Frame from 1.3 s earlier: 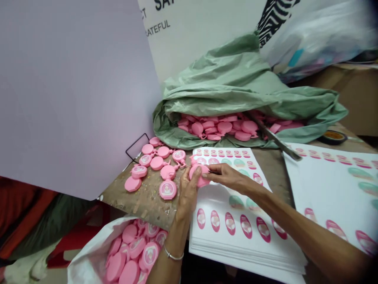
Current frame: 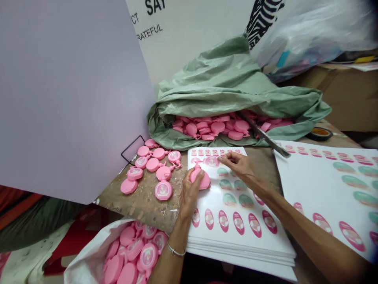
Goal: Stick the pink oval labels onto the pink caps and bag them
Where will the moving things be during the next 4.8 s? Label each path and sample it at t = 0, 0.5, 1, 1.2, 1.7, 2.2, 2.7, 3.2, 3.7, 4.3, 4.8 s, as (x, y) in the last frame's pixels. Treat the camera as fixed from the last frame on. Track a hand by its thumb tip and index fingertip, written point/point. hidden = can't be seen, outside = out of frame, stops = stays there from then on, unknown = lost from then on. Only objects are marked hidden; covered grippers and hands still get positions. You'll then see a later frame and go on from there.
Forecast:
pink plastic bottle-shaped cap: (200, 179) (206, 182) (206, 182) (205, 182) (206, 182) (191, 184) (178, 172) (175, 174) stops
pink plastic bottle-shaped cap: hidden hidden hidden hidden hidden hidden (205, 140) (182, 171) (192, 160) stops
small black blade tool: (232, 160) (230, 177) (228, 176) (228, 176) (228, 176) (229, 154) (224, 133) (215, 159) (207, 168) (213, 164) (203, 170)
pink oval label: (212, 161) (206, 181) (205, 180) (205, 181) (206, 181) (191, 182) hidden hidden hidden hidden hidden
left hand: (202, 171)/(202, 169) (192, 167)/(206, 168) (191, 168)/(206, 168) (190, 167)/(205, 168) (197, 169)/(207, 170) (193, 175)/(192, 172) (186, 169)/(180, 157) (189, 165)/(187, 164) (195, 152)/(195, 154) stops
right hand: (217, 160)/(222, 164) (213, 176)/(211, 175) (212, 175)/(212, 175) (212, 175)/(212, 175) (212, 174)/(212, 174) (216, 159)/(220, 149) (213, 134)/(216, 140) (212, 157)/(213, 162) (205, 167)/(206, 169) (203, 164)/(207, 165) (197, 171)/(202, 172)

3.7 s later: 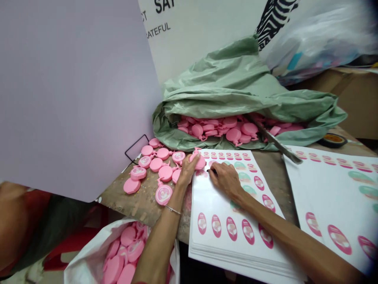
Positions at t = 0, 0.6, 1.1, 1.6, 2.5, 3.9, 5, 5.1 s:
pink plastic bottle-shaped cap: (198, 162) (198, 160) (197, 161) (208, 171) (212, 180) stops
small black blade tool: (212, 171) (219, 167) (208, 173) (235, 169) (232, 177) (238, 176) (233, 177) (233, 177)
pink oval label: (212, 165) hidden hidden (214, 170) (214, 178) stops
left hand: (201, 154)/(200, 156) (199, 154)/(200, 156) (199, 153)/(199, 154) (199, 158)/(211, 160) (199, 164)/(217, 165) (200, 163)/(219, 166) (200, 164)/(215, 166) (200, 164)/(215, 166)
right hand: (211, 170)/(211, 172) (209, 167)/(214, 168) (203, 174)/(208, 174) (222, 168)/(218, 163) (222, 176)/(221, 173) stops

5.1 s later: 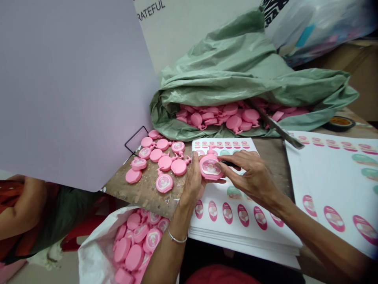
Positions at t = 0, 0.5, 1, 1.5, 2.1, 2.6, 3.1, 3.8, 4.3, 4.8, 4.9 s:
pink plastic bottle-shaped cap: (211, 167) (210, 166) (208, 177) (169, 153) stops
pink plastic bottle-shaped cap: hidden hidden hidden (237, 126) (200, 166) (205, 158) (203, 157) (209, 161) stops
small black blade tool: (230, 163) (228, 161) (234, 146) (249, 127) (224, 148) (224, 152) (225, 146) (235, 156) stops
pink oval label: (212, 166) (210, 164) (208, 174) hidden hidden hidden hidden hidden hidden hidden hidden
left hand: (197, 152)/(213, 153) (218, 164)/(217, 157) (217, 173)/(212, 165) (180, 152)/(174, 144) (205, 155)/(204, 157) (209, 148)/(208, 151) (206, 147)/(206, 149) (194, 147)/(210, 148) (193, 147)/(210, 147) stops
right hand: (219, 163)/(217, 160) (222, 162)/(218, 156) (222, 152)/(227, 137) (239, 126)/(242, 134) (224, 145)/(225, 148) (222, 150)/(221, 152) (214, 144)/(223, 150) (218, 155)/(215, 153) stops

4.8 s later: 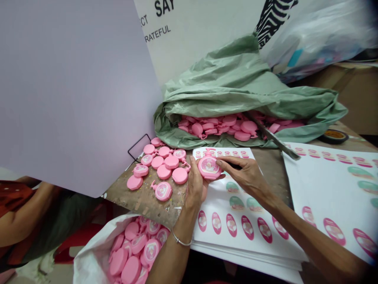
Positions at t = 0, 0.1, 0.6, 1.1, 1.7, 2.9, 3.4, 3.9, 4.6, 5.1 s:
pink plastic bottle-shaped cap: (209, 167) (209, 167) (209, 167) (210, 168) (210, 168) (200, 176) (147, 178) stops
pink plastic bottle-shaped cap: hidden hidden hidden hidden hidden (197, 128) (194, 126) (203, 177) (196, 171) (196, 171)
small black blade tool: (233, 166) (233, 166) (234, 166) (234, 165) (234, 166) (227, 148) (200, 127) (237, 166) (211, 161) (212, 161)
pink oval label: (210, 166) (210, 166) (210, 166) (210, 166) (210, 166) (200, 175) (147, 177) stops
left hand: (192, 155)/(209, 156) (192, 155)/(210, 155) (192, 155)/(209, 155) (195, 154)/(210, 157) (194, 154)/(211, 157) (205, 169)/(203, 165) (176, 159)/(178, 160) (206, 173)/(208, 172) (197, 163)/(196, 163) unknown
right hand: (217, 162)/(214, 159) (217, 162)/(214, 160) (217, 162)/(214, 160) (219, 162)/(215, 159) (218, 163)/(215, 160) (213, 153)/(220, 142) (195, 128)/(197, 128) (228, 168)/(222, 160) (209, 161)/(209, 163) (209, 160)/(210, 162)

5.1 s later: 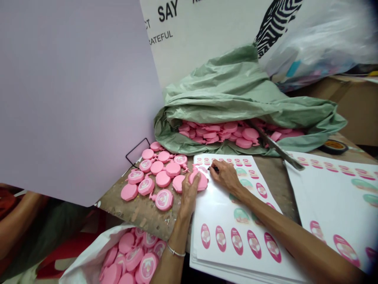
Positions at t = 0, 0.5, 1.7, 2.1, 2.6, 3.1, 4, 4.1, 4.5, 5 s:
pink plastic bottle-shaped cap: (199, 181) (199, 181) (201, 180) (208, 183) (209, 183) (207, 182) (208, 181) (208, 181) (209, 183) (174, 170)
small black blade tool: (214, 169) (212, 161) (225, 168) (233, 179) (234, 179) (232, 178) (233, 177) (232, 177) (236, 160) (257, 147)
pink oval label: (203, 170) (199, 169) (205, 172) (211, 182) (211, 182) (208, 181) (209, 180) (209, 179) (209, 180) (175, 169)
right hand: (211, 168)/(211, 170) (202, 162)/(211, 165) (211, 168)/(209, 168) (216, 179)/(213, 177) (217, 178)/(215, 176) (216, 177)/(214, 175) (217, 176)/(215, 173) (216, 176)/(214, 173) (220, 171)/(233, 153) (250, 146)/(256, 145)

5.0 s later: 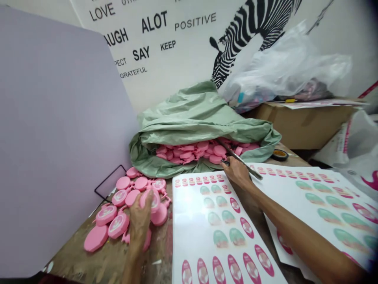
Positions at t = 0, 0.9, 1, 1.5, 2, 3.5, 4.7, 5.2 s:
pink plastic bottle-shaped cap: (151, 200) (151, 187) stops
pink plastic bottle-shaped cap: hidden (212, 222) (197, 216) (189, 214) (184, 212) (180, 213) (172, 214) (186, 216)
small black blade tool: (226, 163) (230, 205) (233, 194) (247, 221) (261, 218) (253, 214) (271, 209) hidden
white sheet of pink and green labels: (216, 226) (216, 226) (216, 226) (217, 226) (221, 227) (219, 229) (227, 220) hidden
pink oval label: (151, 198) (151, 185) stops
left hand: (155, 191)/(152, 194) (217, 221)/(217, 214) (201, 211)/(201, 210) (192, 208)/(189, 203) (187, 206)/(186, 203) (182, 204)/(181, 201) (173, 205)/(170, 201) (191, 207)/(186, 204)
right hand: (220, 162)/(225, 161) (221, 209)/(226, 220) (221, 197)/(223, 201) (245, 221)/(251, 220) (247, 216)/(252, 223) (241, 218)/(239, 213) (253, 205)/(254, 207) unknown

